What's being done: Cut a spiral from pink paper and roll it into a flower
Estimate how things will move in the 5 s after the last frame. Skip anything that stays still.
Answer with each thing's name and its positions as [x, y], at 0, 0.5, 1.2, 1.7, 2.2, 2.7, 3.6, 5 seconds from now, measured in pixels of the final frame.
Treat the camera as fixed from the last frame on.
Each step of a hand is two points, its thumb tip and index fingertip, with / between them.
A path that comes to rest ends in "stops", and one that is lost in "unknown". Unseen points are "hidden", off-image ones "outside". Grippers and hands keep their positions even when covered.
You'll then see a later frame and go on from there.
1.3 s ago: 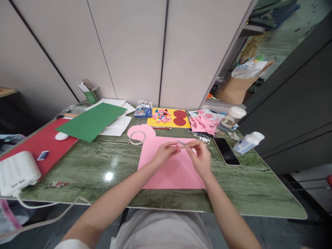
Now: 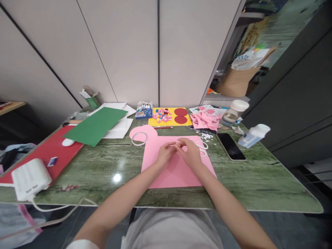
right hand: [176, 146]/[176, 143] [174, 148]/[176, 151] [176, 149]/[174, 149] [174, 151]/[176, 148] [178, 149]/[180, 153] [190, 143]/[186, 140] [181, 146]/[183, 145] [183, 143]/[182, 144]

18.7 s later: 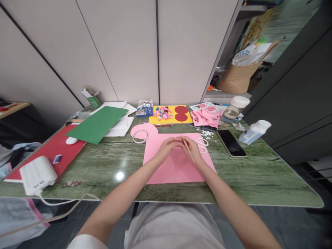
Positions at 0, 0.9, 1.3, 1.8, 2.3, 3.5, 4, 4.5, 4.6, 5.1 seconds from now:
left hand: [179, 143]/[183, 141] [178, 144]/[181, 142] [180, 145]/[183, 143] [179, 143]/[181, 141] [179, 144]/[181, 141] [178, 141]/[178, 139] [176, 140]/[173, 134] [179, 141]/[179, 139] stops

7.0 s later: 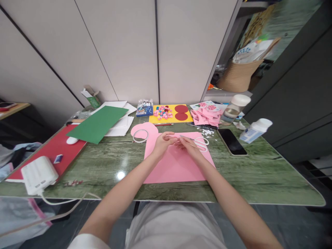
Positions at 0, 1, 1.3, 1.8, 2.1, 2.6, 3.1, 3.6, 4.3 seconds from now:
left hand: [177, 139]/[174, 134] [177, 140]/[175, 135] [175, 138]/[172, 133] [176, 139]/[175, 135] [180, 143]/[178, 137] [179, 142]/[178, 140] [177, 143]/[180, 137] [178, 144]/[180, 138] [177, 141]/[181, 139]

